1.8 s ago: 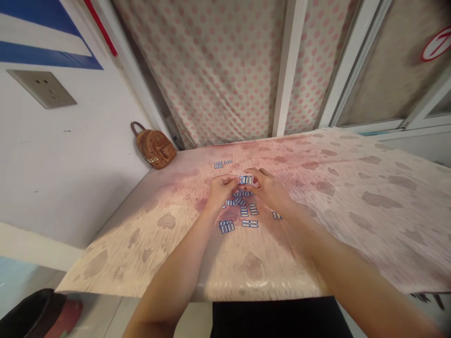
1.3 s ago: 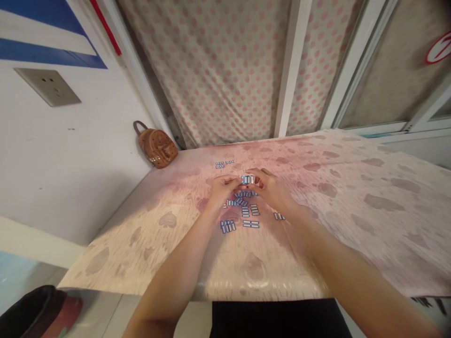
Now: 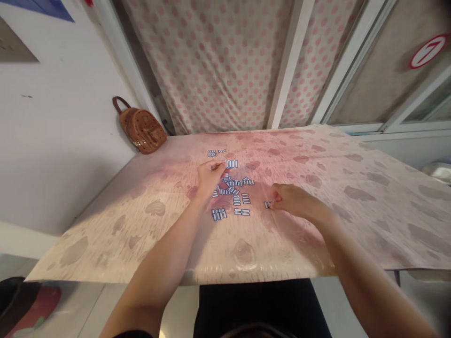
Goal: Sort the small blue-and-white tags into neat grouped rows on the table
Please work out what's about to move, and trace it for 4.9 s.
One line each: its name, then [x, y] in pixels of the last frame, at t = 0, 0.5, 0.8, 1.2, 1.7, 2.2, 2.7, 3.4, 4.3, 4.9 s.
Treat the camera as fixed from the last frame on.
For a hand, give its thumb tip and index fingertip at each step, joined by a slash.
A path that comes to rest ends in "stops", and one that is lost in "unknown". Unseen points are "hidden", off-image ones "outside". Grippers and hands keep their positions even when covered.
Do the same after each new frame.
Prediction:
stack of blue-and-white tags: [232, 164] [237, 167] [240, 167] [244, 169] [244, 169] [243, 169] [232, 161] [237, 166] [232, 165] [234, 170]
blue-and-white tag sheet: [269, 205] [250, 175] [243, 166] hidden hidden hidden hidden hidden hidden hidden
blue-and-white tag sheet: [249, 182] [249, 182] [249, 182] [249, 182] [249, 182] [249, 182] [249, 182] [249, 182] [247, 182] [257, 164]
left hand: [228, 162]/[229, 164] [232, 166]/[235, 168] [236, 167]/[238, 168] [241, 168]/[242, 169] [242, 168]/[242, 171] [237, 168]/[239, 169] [231, 160]/[229, 162] [238, 166]/[233, 168] [229, 164]/[229, 167] [229, 169]/[231, 170]
right hand: [273, 204]/[278, 201] [258, 173]/[261, 178] [248, 168]/[251, 173] [249, 170]/[251, 174] [249, 172]/[250, 170] [247, 173]/[242, 165] [258, 174]/[252, 174] [251, 184]/[249, 182] [253, 183]/[250, 181] [251, 167]/[254, 169]

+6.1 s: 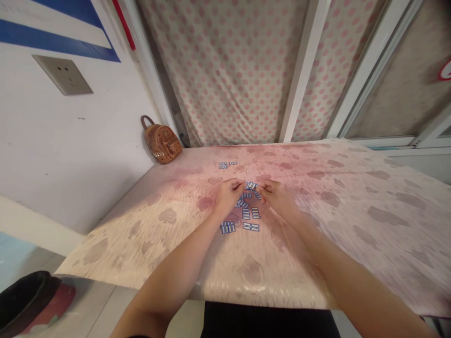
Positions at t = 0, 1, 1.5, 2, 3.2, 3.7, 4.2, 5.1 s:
stack of blue-and-white tags: [250, 186] [253, 186] [254, 185] [253, 188] hidden [234, 166] stops
right hand: [258, 188]/[261, 195] [256, 189]/[259, 183] [255, 188]/[254, 186] [259, 188]/[260, 194] [278, 185]/[274, 186] [278, 186]/[274, 187] [276, 190]/[273, 192] [267, 196]/[263, 195]

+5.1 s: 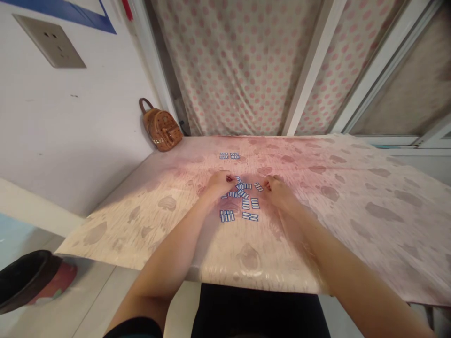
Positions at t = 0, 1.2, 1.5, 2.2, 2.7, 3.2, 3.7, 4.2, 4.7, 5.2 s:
small stack of blue-and-white tags: [237, 180] [242, 180] [242, 181] [244, 181] [246, 182] [247, 184] [247, 179] [246, 175] [243, 174] [250, 177]
narrow blue-and-white tag sheet: [259, 188] [259, 188] [257, 188] [254, 190] [252, 194] [260, 177] hidden hidden hidden hidden
left hand: [236, 182]/[236, 183] [241, 183]/[240, 185] [239, 182]/[240, 183] [241, 182]/[239, 181] [243, 183]/[240, 183] [246, 185]/[243, 187] [250, 180]/[250, 183] [244, 173]/[247, 177] [242, 170]/[245, 177] [249, 176]/[251, 180]
right hand: [267, 187]/[263, 186] [259, 190]/[261, 189] [259, 190]/[259, 189] [258, 190]/[259, 189] [254, 197]/[256, 194] [262, 178]/[259, 180] [256, 182]/[251, 176] [250, 186]/[245, 173] [249, 187]/[243, 176] [260, 178]/[258, 178]

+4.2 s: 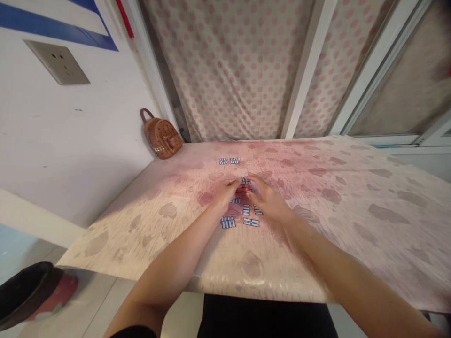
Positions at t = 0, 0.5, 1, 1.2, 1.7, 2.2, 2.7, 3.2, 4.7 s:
small stack of blue-and-white tags: [245, 180] [242, 179] [250, 182] [251, 185] [252, 184] [253, 184] [250, 183] [251, 184] [235, 174]
left hand: [243, 179]/[247, 183] [241, 175]/[245, 182] [249, 181]/[250, 185] [252, 185]/[254, 187] [250, 181]/[252, 185] [252, 182]/[252, 187] [246, 182]/[249, 185] [247, 183]/[250, 187] [229, 174]/[232, 177]
right hand: [250, 192]/[245, 178] [248, 192]/[242, 181] [259, 182]/[258, 183] [257, 184]/[257, 188] [259, 183]/[260, 187] [256, 185]/[257, 186] [256, 188]/[250, 179] [256, 185]/[255, 187] [239, 202]/[240, 200]

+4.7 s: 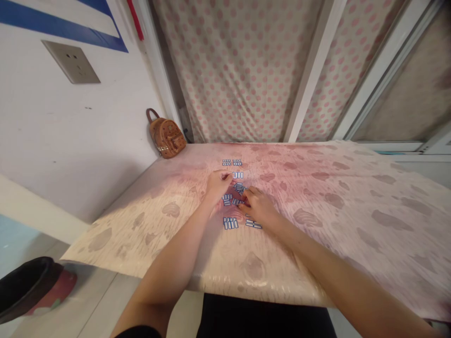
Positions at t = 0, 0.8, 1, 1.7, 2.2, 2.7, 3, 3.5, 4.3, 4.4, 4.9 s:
small stack of blue-and-white tags: [238, 176] [249, 183] [251, 184] [251, 185] [252, 183] [253, 184] [254, 183] [255, 183] [252, 190] stops
blue-and-white tag sheet: [237, 203] [255, 185] hidden hidden hidden hidden hidden hidden hidden hidden hidden
blue-and-white tag sheet: [227, 197] [227, 197] [227, 197] [227, 197] [227, 197] [227, 197] [227, 197] [228, 197] [245, 191] [245, 191] hidden
left hand: [233, 175]/[236, 178] [243, 182]/[246, 186] [247, 183]/[249, 188] [252, 184]/[251, 187] [250, 183]/[250, 187] [253, 184]/[252, 187] [235, 186]/[233, 188] [225, 197]/[222, 194] [249, 192]/[243, 190] [249, 191]/[243, 189] [251, 189]/[251, 182]
right hand: [241, 203]/[242, 202] [259, 185]/[257, 184] [260, 185]/[258, 185] [258, 187]/[256, 184] [257, 188]/[253, 181] [258, 185]/[258, 188] [260, 185]/[261, 188] [262, 184]/[262, 188] [254, 189]/[256, 193] [253, 188]/[255, 193] [257, 183]/[256, 190]

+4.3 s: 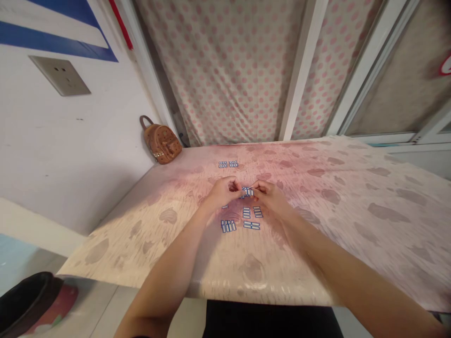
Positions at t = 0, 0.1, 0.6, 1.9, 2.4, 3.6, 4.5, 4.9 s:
small stack of blue-and-white tags: [248, 191] [248, 191] [251, 190] [250, 186] [251, 184] [251, 185] [258, 180] [256, 180]
left hand: [245, 193]/[240, 191] [245, 192]/[239, 191] [247, 190]/[246, 183] [251, 191]/[252, 183] [250, 183]/[250, 188] [247, 183]/[247, 187] [235, 188]/[237, 185] [236, 180]/[235, 181]
right hand: [250, 190]/[252, 193] [249, 189]/[252, 193] [252, 184]/[253, 191] [254, 184]/[257, 191] [255, 182]/[257, 190] [254, 185]/[254, 186] [260, 180]/[262, 184] [258, 181]/[261, 184]

